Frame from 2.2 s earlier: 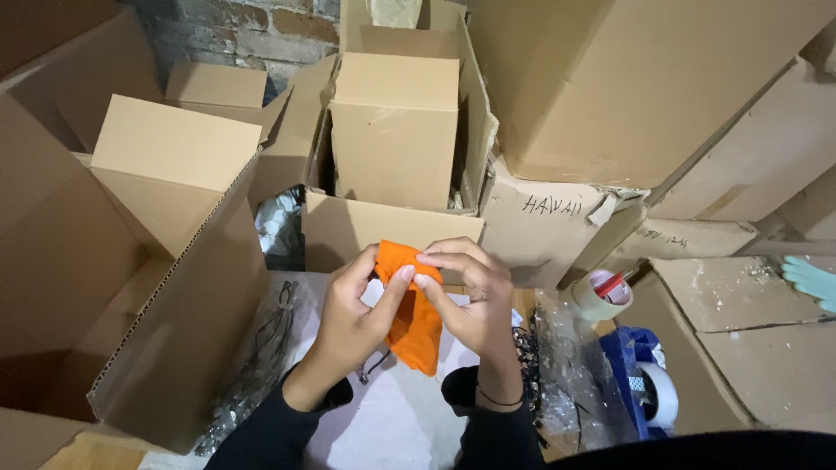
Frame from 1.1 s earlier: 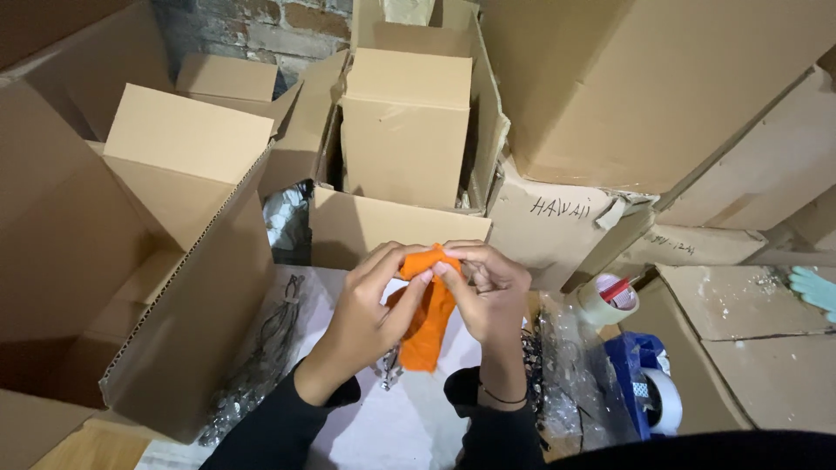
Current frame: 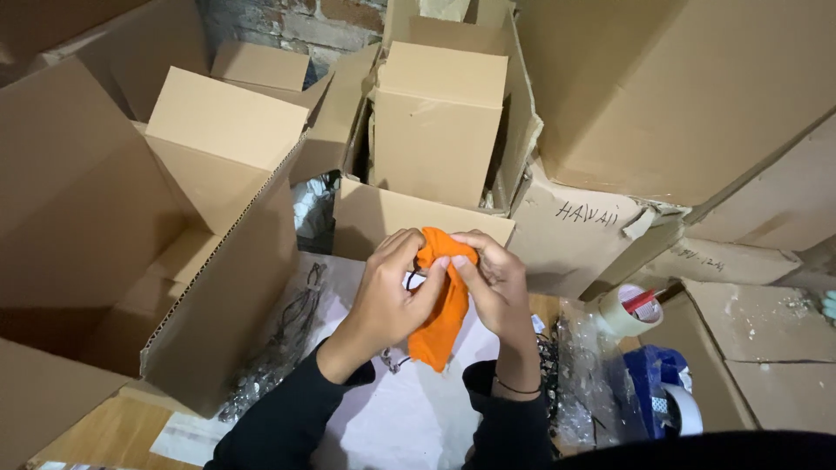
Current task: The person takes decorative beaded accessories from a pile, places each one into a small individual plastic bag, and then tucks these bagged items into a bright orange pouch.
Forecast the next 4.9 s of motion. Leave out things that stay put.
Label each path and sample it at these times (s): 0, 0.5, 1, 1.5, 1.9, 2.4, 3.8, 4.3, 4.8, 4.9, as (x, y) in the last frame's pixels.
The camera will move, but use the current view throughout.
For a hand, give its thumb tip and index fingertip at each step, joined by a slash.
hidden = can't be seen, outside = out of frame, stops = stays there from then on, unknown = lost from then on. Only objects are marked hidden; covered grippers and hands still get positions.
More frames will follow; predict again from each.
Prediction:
orange cloth: (443, 300) (446, 298) (449, 294) (442, 280) (434, 290) (434, 296) (449, 299) (452, 295) stops
black cord beaded accessory: (410, 277) (416, 276) (417, 272) (417, 264) (403, 260) (409, 266) (414, 273) stops
left hand: (447, 260)/(427, 266) (446, 253)/(434, 268) (449, 258)/(433, 275) (446, 252)/(453, 255) (432, 251)/(439, 241) (437, 253)/(442, 260) (446, 255)/(441, 266) (449, 258)/(449, 265) stops
right hand: (459, 254)/(445, 238) (459, 248)/(453, 240) (461, 252)/(450, 242) (474, 244)/(462, 237) (455, 251)/(445, 234) (459, 255)/(452, 242) unknown

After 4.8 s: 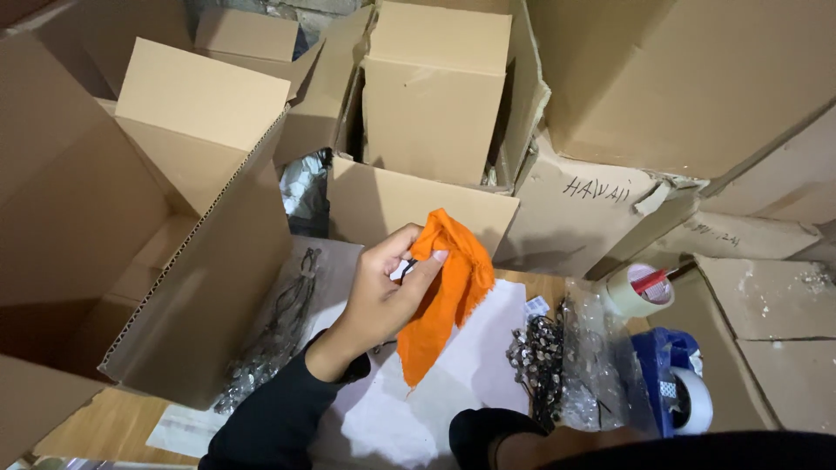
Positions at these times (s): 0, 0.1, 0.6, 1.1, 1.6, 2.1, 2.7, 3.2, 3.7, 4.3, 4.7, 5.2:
orange cloth: (445, 290) (446, 288) (436, 295) (448, 268) (447, 285) (471, 269) (444, 286) (461, 274) (437, 299) (466, 271) (434, 291) (431, 302)
black cord beaded accessory: (406, 270) (406, 269) (407, 271) (399, 311) (391, 349) (433, 244) (388, 355) (436, 237) (387, 358) (432, 235) (417, 248) (427, 250)
left hand: (440, 251)/(441, 260) (441, 251)/(440, 260) (442, 255)/(432, 272) (437, 246)/(453, 217) (432, 252)/(436, 213) (425, 249)/(429, 215) (434, 252)/(443, 230) (423, 247)/(437, 242) (433, 251)/(444, 258) (423, 235)/(435, 245) (429, 239)/(443, 250) (441, 245)/(448, 260)
right hand: outside (484, 466)/(498, 456) (456, 263)/(457, 232) (478, 224)/(475, 211) (454, 237)/(459, 218) (516, 214)/(526, 197) (466, 229)/(475, 214) (488, 228)/(497, 209) (464, 231)/(462, 216) (502, 218)/(502, 206) (449, 235)/(456, 208) (463, 233)/(448, 241)

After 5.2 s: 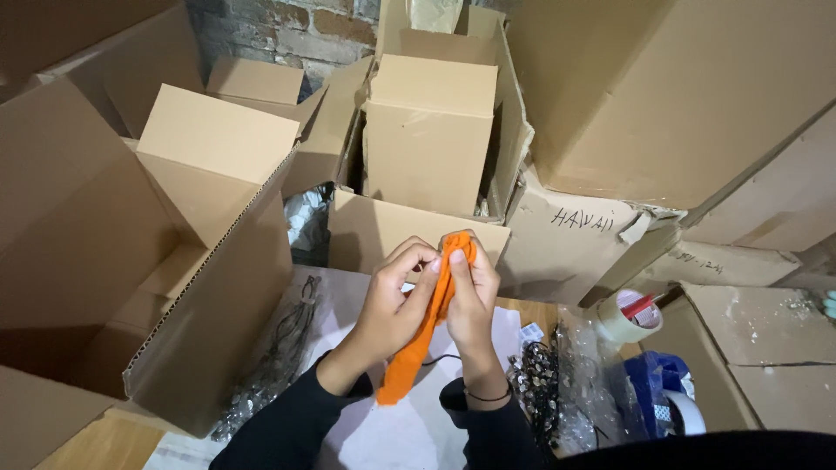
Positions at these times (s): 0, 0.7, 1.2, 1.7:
black cord beaded accessory: (425, 265) (437, 243) (428, 247) (438, 248)
left hand: (437, 259)/(444, 273) (437, 257)/(439, 249) (428, 263)/(420, 237) (437, 270)/(434, 254)
right hand: (456, 250)/(443, 258) (458, 244)/(453, 241) (437, 254)/(424, 247) (448, 256)/(436, 260)

